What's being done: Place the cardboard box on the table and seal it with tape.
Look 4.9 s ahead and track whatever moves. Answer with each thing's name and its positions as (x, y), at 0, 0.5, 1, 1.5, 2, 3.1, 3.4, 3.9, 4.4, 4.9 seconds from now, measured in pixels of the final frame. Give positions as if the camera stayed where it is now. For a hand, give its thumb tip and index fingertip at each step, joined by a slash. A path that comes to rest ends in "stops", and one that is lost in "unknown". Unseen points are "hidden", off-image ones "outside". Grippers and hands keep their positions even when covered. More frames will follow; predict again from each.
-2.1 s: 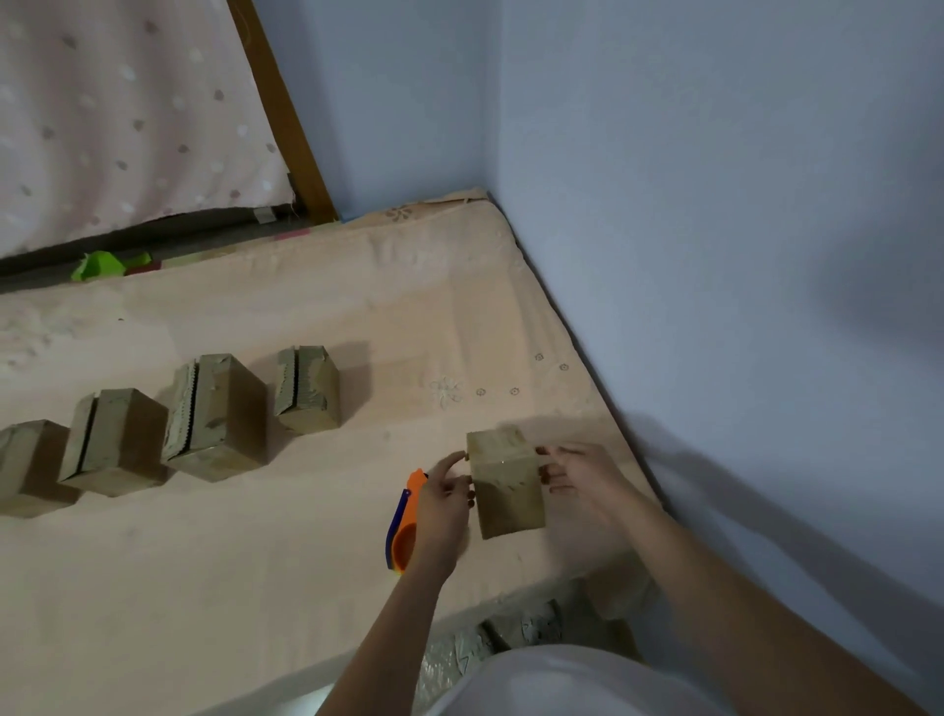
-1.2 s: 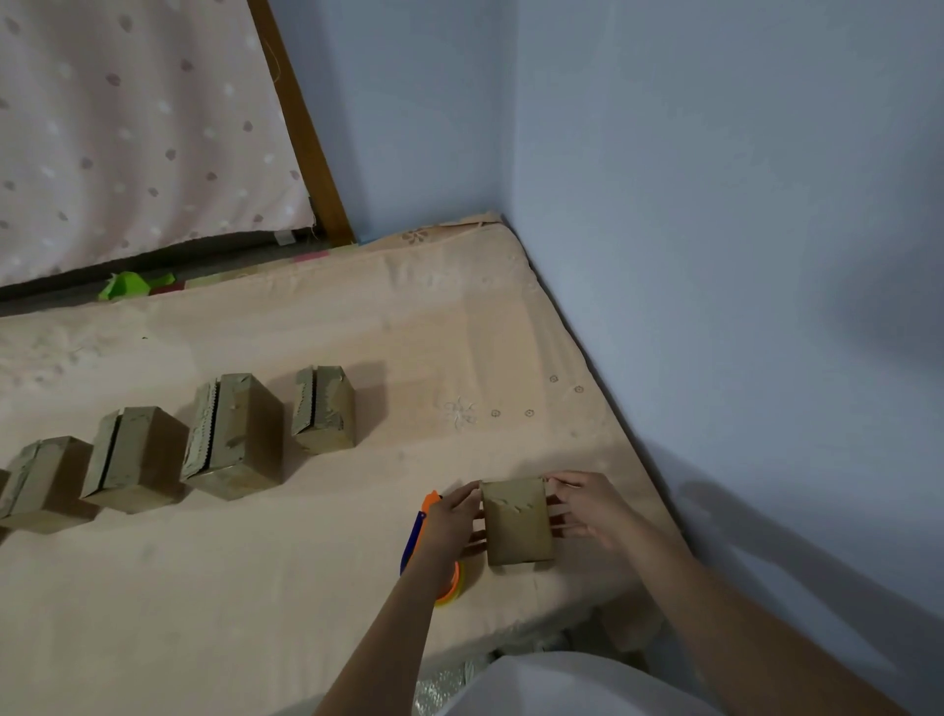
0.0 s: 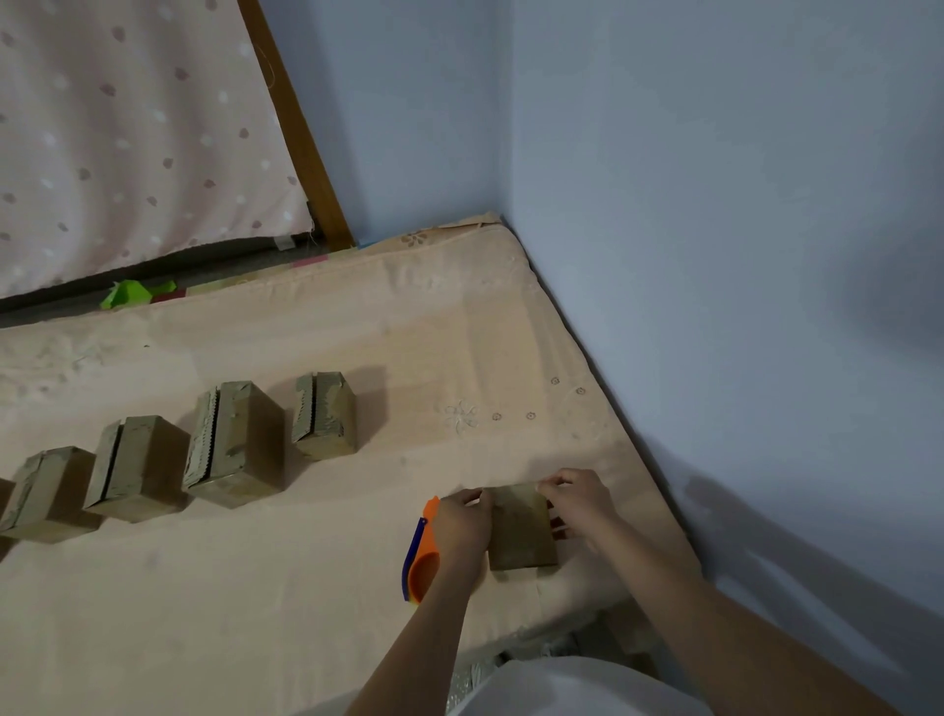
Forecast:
left hand: (480, 489)/(482, 488) (485, 494)/(490, 495) (490, 494)/(489, 500) (494, 494)/(491, 499) (483, 499)/(488, 506) (501, 487)/(487, 499) (500, 488)/(492, 500) (495, 484)/(495, 501) (486, 493)/(493, 503) (494, 495)/(492, 502)
right hand: (539, 483)/(539, 489) (538, 485)/(542, 493) (534, 489)/(537, 491) (536, 488)/(537, 492) (541, 490)/(537, 491) (519, 482)/(541, 492) (527, 483)/(543, 497) (530, 480)/(540, 493) (543, 484)/(539, 492) (535, 487)/(537, 492)

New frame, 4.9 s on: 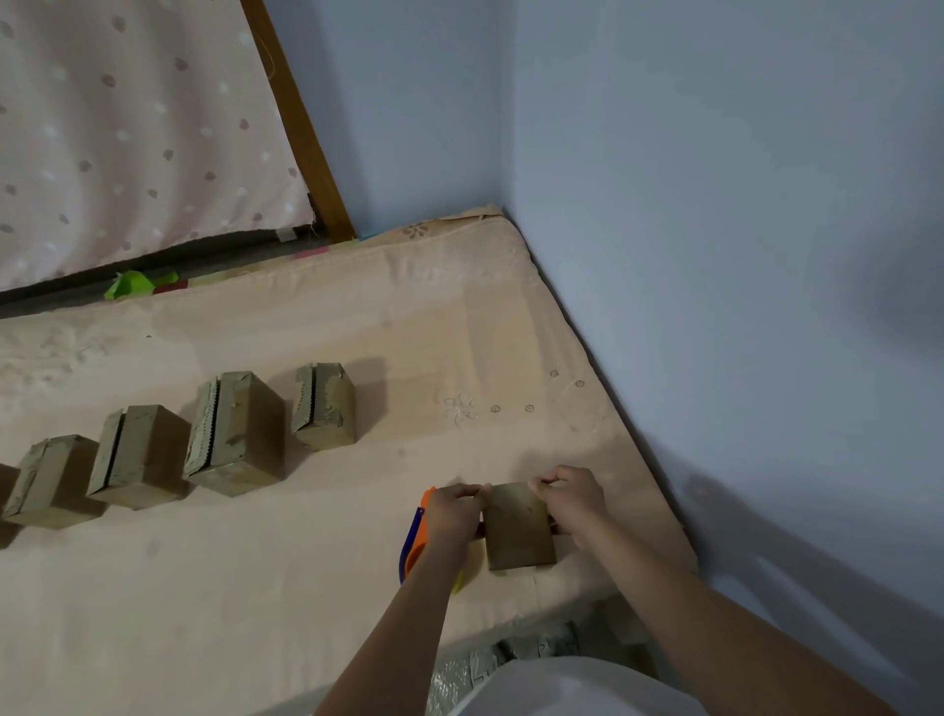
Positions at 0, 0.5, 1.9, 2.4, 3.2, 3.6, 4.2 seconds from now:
small cardboard box: (518, 526) (519, 511) (515, 489) (529, 511) stops
left hand: (490, 486)/(488, 493) (489, 466)/(488, 473) (515, 528)/(499, 507) (502, 498)/(504, 470) (512, 517)/(496, 501) (506, 522)/(493, 507) (443, 511)/(439, 492)
right hand: (531, 478)/(533, 483) (534, 457)/(539, 462) (550, 513)/(543, 493) (554, 487)/(540, 473) (541, 483)/(547, 450) (536, 515)/(538, 514) (545, 515)/(541, 511)

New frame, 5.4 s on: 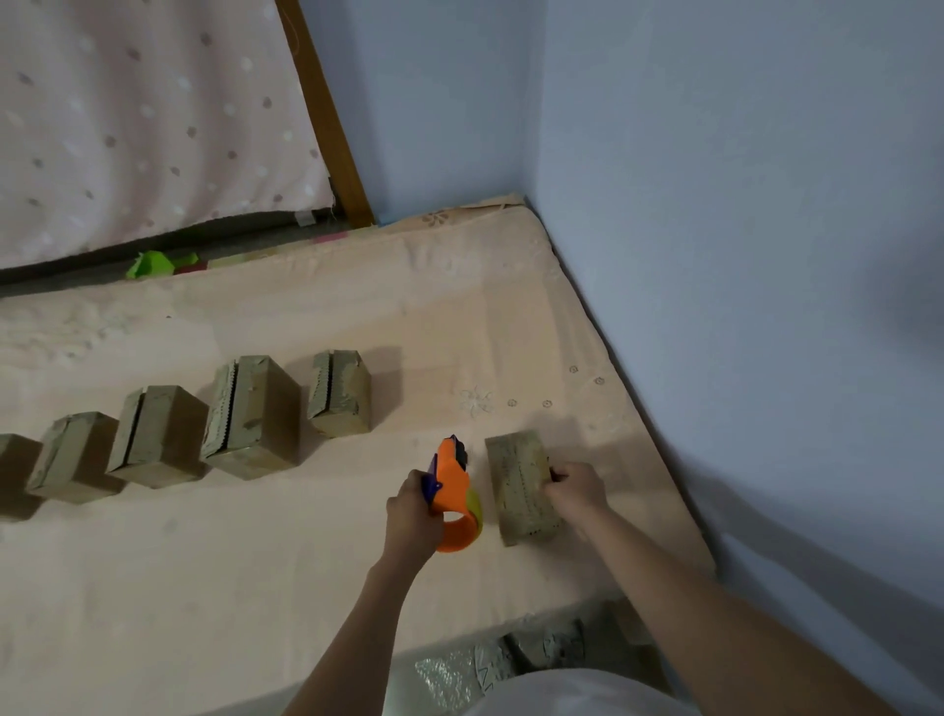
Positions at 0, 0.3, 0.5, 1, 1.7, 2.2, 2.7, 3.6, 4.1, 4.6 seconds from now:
orange and blue tape dispenser: (451, 496) (462, 494) (474, 493) (483, 505) (494, 517) (494, 520) (478, 532) (457, 533) stops
left hand: (425, 510)/(433, 491) (444, 506)/(441, 480) (459, 500)/(453, 470) (469, 513)/(459, 474) (473, 519)/(466, 486) (480, 526)/(463, 498) (467, 551)/(444, 518) (435, 572)/(419, 536) (431, 574)/(416, 538) (429, 566)/(416, 534)
right hand: (549, 488)/(537, 484) (520, 444)/(523, 470) (513, 465)/(517, 469) (528, 489)/(523, 480) (545, 498)/(545, 493) (548, 498)/(553, 499) (570, 517)/(571, 511) (577, 505)/(579, 517) (577, 508)/(579, 518) (565, 507)/(570, 519)

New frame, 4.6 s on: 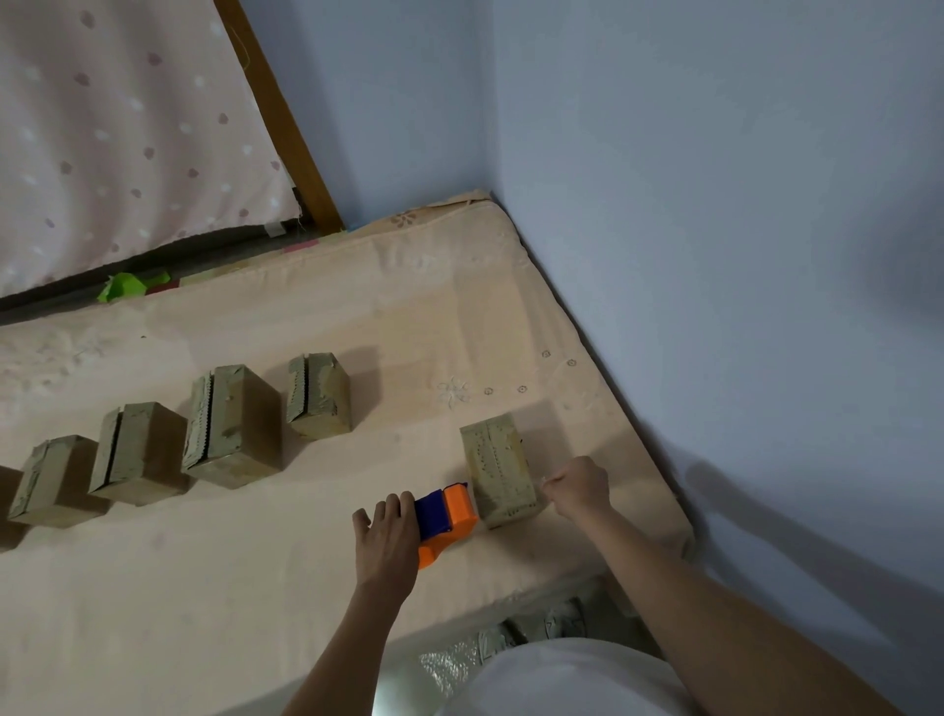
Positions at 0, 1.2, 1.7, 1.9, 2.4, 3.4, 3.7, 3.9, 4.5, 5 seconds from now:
orange and blue tape dispenser: (441, 520) (445, 523) (444, 523) (440, 524) (437, 525) (428, 533) (423, 528) (424, 525) (419, 519) (409, 524)
left hand: (416, 553)/(401, 523) (424, 551)/(406, 530) (421, 542)/(407, 523) (417, 547)/(403, 524) (419, 563)/(399, 533) (390, 555)/(393, 514) (399, 549)/(403, 503) (403, 539)/(406, 495) (388, 536)/(391, 529) (440, 495)/(435, 497)
right hand: (541, 483)/(547, 494) (528, 489)/(543, 487) (487, 493)/(512, 471) (489, 498)/(516, 474) (489, 495)/(516, 475) (488, 496)/(517, 475) (488, 496)/(514, 475) (488, 495)/(513, 474) (490, 494)/(520, 481) (497, 490)/(517, 484)

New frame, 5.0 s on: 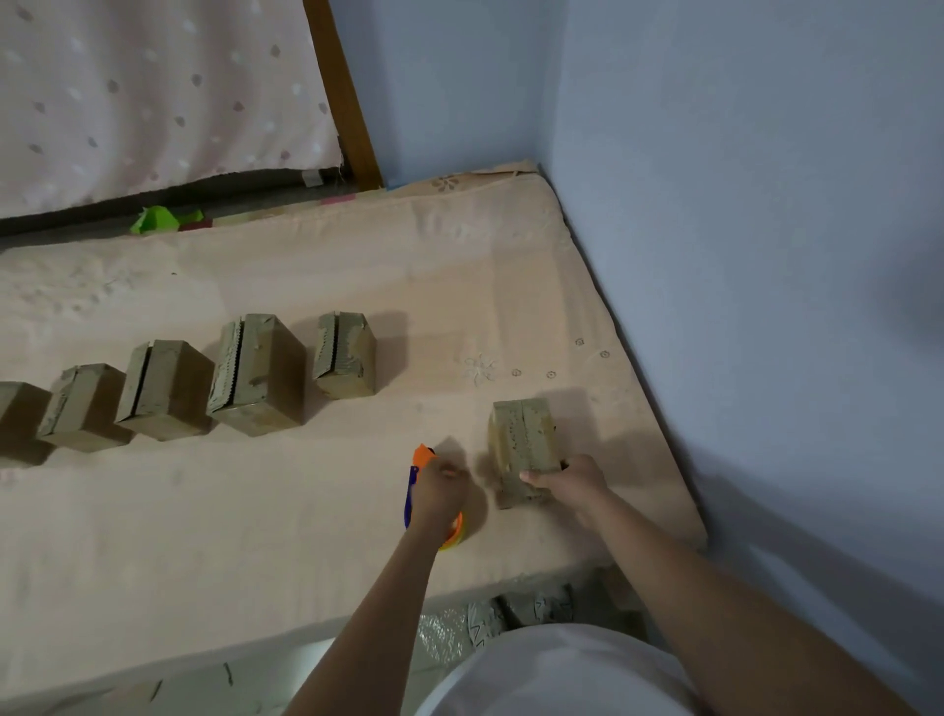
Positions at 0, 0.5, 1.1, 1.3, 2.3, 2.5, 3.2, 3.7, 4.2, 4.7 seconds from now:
small cardboard box: (525, 450) (525, 448) (518, 443) (520, 441) (513, 468) (515, 472) (521, 477) stops
left hand: (461, 471)/(455, 473) (506, 463)/(507, 473) (497, 455)/(499, 452) (489, 471)/(495, 466) (495, 455)/(489, 448) (474, 428)/(483, 445) (477, 459)/(487, 442) (480, 461)/(486, 447) (478, 449)/(488, 448) (495, 453)/(491, 449)
right hand: (519, 474)/(539, 471) (524, 467)/(540, 466) (519, 463)/(533, 460) (522, 456)/(536, 457) (537, 452)/(537, 437) (541, 437)/(535, 425) (553, 439)/(548, 433) (548, 449)/(547, 445) (548, 439)/(545, 434) (546, 441)/(544, 435)

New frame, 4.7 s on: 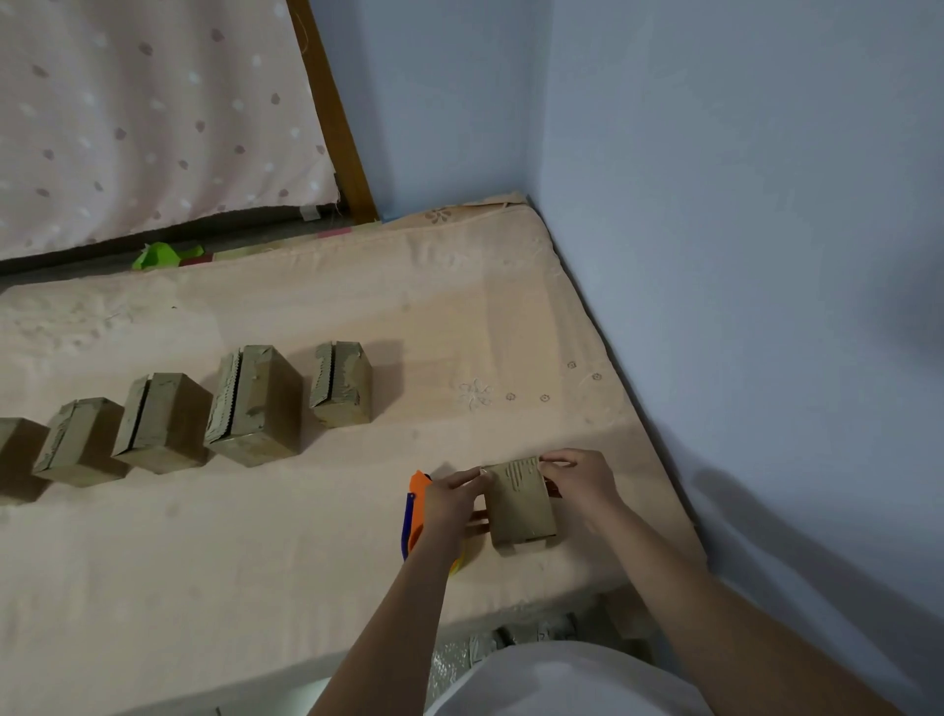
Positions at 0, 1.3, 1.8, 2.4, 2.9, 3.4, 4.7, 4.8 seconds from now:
small cardboard box: (519, 503) (517, 502) (518, 503) (517, 504) (522, 506) (523, 506) (513, 448) (513, 452)
left hand: (490, 477)/(486, 473) (480, 471)/(485, 471) (494, 462)/(488, 471) (483, 465)/(482, 471) (495, 460)/(487, 471) (497, 452)/(484, 467) (479, 432)/(469, 428) (483, 434)/(473, 429)
right hand: (540, 464)/(539, 458) (543, 458)/(539, 468) (528, 449)/(550, 461) (536, 455)/(547, 476) (525, 456)/(542, 469) (516, 450)/(539, 464) (541, 419)/(537, 430) (533, 423)/(537, 431)

